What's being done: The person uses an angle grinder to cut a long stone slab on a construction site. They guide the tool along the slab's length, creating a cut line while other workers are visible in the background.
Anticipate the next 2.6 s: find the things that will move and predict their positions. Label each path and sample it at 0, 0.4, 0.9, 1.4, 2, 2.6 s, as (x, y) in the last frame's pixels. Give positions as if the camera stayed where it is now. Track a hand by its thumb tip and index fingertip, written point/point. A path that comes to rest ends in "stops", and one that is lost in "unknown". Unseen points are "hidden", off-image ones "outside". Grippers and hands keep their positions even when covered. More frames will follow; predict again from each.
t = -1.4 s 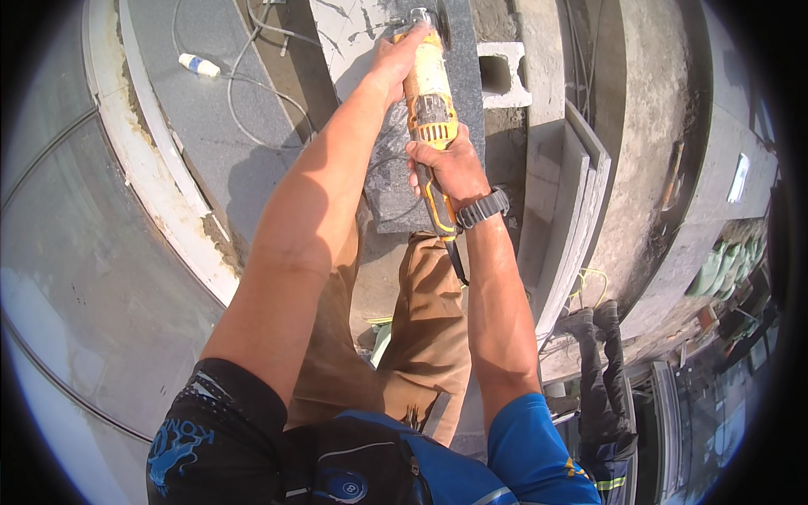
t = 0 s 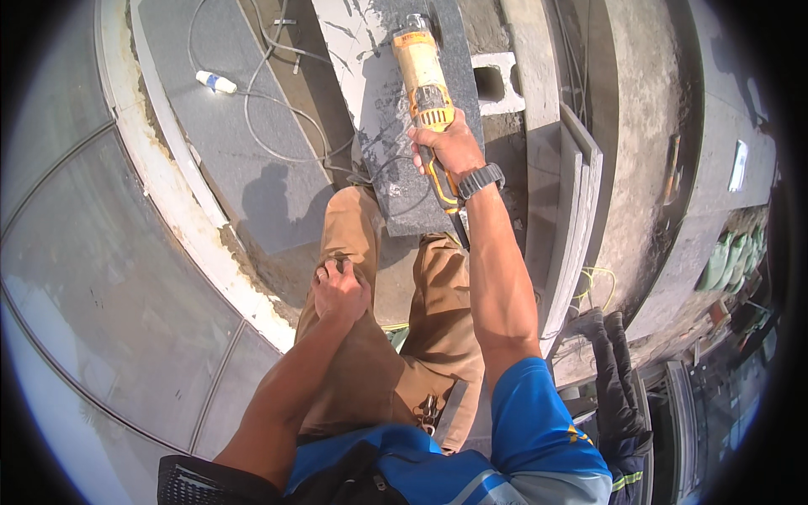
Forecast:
yellow angle grinder: (429, 97) (433, 119) (428, 94) (424, 72) (434, 125) (428, 94)
left hand: (361, 283)/(346, 264) (362, 282)/(345, 266) (360, 279)/(344, 264) (381, 27)/(377, 42) (421, 46)/(428, 61) unknown
right hand: (410, 134)/(433, 114) (415, 157)/(439, 135) (409, 132)/(431, 111) (403, 107)/(425, 93) (415, 160)/(440, 141) (409, 128)/(429, 114)

